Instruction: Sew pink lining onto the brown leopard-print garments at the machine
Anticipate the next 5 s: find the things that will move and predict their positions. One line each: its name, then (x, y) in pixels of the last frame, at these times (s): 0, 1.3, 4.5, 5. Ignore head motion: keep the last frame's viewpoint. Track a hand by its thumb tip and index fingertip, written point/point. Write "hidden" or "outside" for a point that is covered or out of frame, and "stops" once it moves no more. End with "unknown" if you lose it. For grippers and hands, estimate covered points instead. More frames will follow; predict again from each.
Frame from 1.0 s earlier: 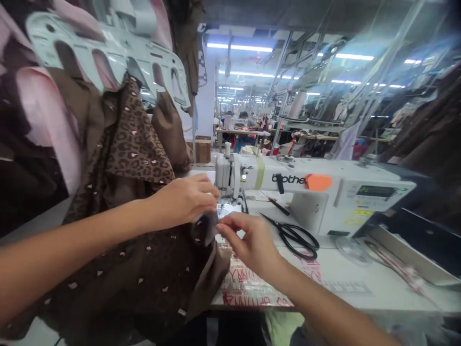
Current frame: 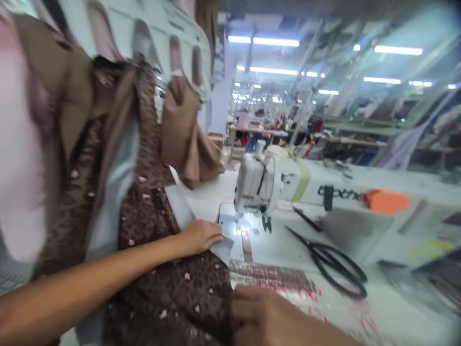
brown leopard-print garment: (148, 226) (145, 214) (141, 173) (141, 173)
left hand: (221, 240)/(218, 242) (237, 245)/(242, 234) unknown

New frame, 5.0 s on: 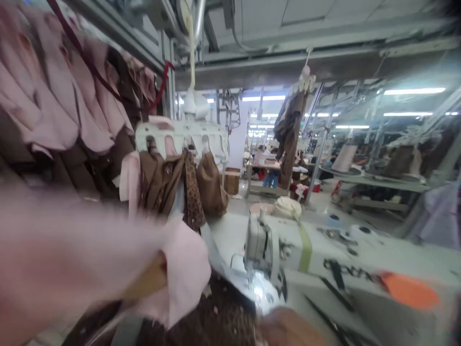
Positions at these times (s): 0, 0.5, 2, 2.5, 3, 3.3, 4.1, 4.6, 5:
brown leopard-print garment: (191, 240) (191, 240) (191, 240) (182, 277) (177, 247) (172, 241) (169, 247) stops
pink lining strip: hidden outside hidden hidden outside (277, 324) (271, 334) (261, 326) (262, 326)

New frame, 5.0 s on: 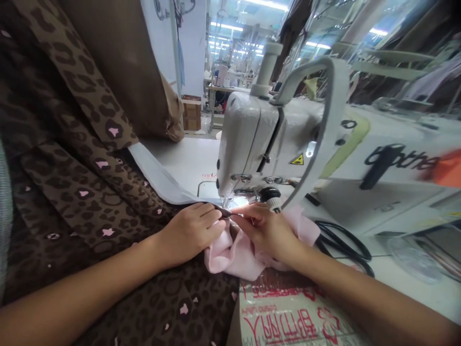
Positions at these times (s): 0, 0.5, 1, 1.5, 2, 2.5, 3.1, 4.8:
brown leopard-print garment: (90, 197) (126, 213) (99, 207) (94, 202) (95, 210) (97, 207) (101, 209) (82, 207)
pink lining strip: (238, 255) (229, 260) (230, 252) (241, 255) (243, 256) (246, 259) (246, 253) (252, 252)
left hand: (223, 229)/(217, 231) (218, 229)/(220, 235) (219, 239)/(220, 237) (220, 247)/(227, 249) (230, 255)/(239, 248) (228, 259)/(230, 262) (230, 258)/(233, 255) (233, 246)/(234, 245)
right hand: (235, 215)/(229, 214) (230, 234)/(233, 240) (230, 227)/(231, 232) (234, 220)/(230, 221) (231, 222)/(231, 227) (238, 229)/(228, 230) (242, 224)/(239, 228) (244, 229)/(242, 229)

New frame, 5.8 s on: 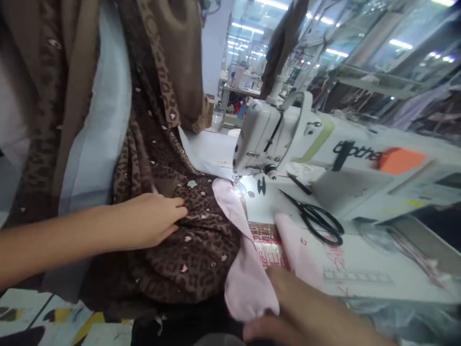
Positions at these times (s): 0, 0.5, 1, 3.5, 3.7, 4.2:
brown leopard-print garment: (162, 192) (162, 180) (167, 182) (163, 177) (165, 177) (173, 174)
pink lining strip: (246, 269) (232, 225) (244, 220) (219, 252) (222, 245) (230, 234)
left hand: (172, 209)/(171, 212) (206, 215)/(190, 214) (202, 192)/(187, 194) (230, 251)/(229, 255) (226, 255)/(235, 252) (222, 252)/(232, 250)
right hand: (248, 318)/(248, 313) (223, 244)/(223, 242) (229, 235)/(223, 225) outside (231, 331)/(231, 332) (249, 222)/(240, 223)

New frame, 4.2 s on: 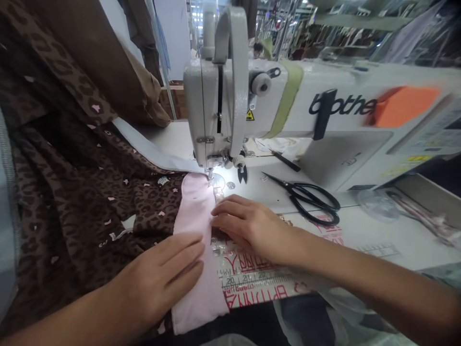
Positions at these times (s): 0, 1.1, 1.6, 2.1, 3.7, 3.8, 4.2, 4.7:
brown leopard-print garment: (90, 197) (93, 193) (92, 182) (85, 182) (109, 171) (115, 189) (113, 183) (115, 181)
pink lining strip: (196, 250) (203, 245) (201, 238) (202, 242) (198, 236) (200, 236) (200, 223) (205, 228)
left hand: (183, 281)/(201, 270) (203, 256)/(215, 225) (198, 219)/(206, 219) (194, 204)/(204, 199) (192, 214)/(207, 209) (193, 230)/(206, 230) (201, 230)/(212, 226) (208, 220)/(215, 219)
right hand: (219, 228)/(212, 230) (221, 254)/(233, 260) (223, 254)/(230, 261) (221, 253)/(227, 258) (218, 230)/(216, 230) (218, 235)/(211, 231) (218, 227)/(210, 222) (224, 205)/(208, 203)

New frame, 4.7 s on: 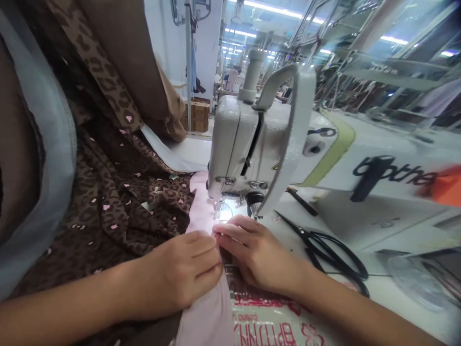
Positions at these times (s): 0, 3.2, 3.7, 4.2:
brown leopard-print garment: (119, 202) hidden hidden (52, 220)
pink lining strip: (207, 279) (214, 239) (214, 239) (238, 298)

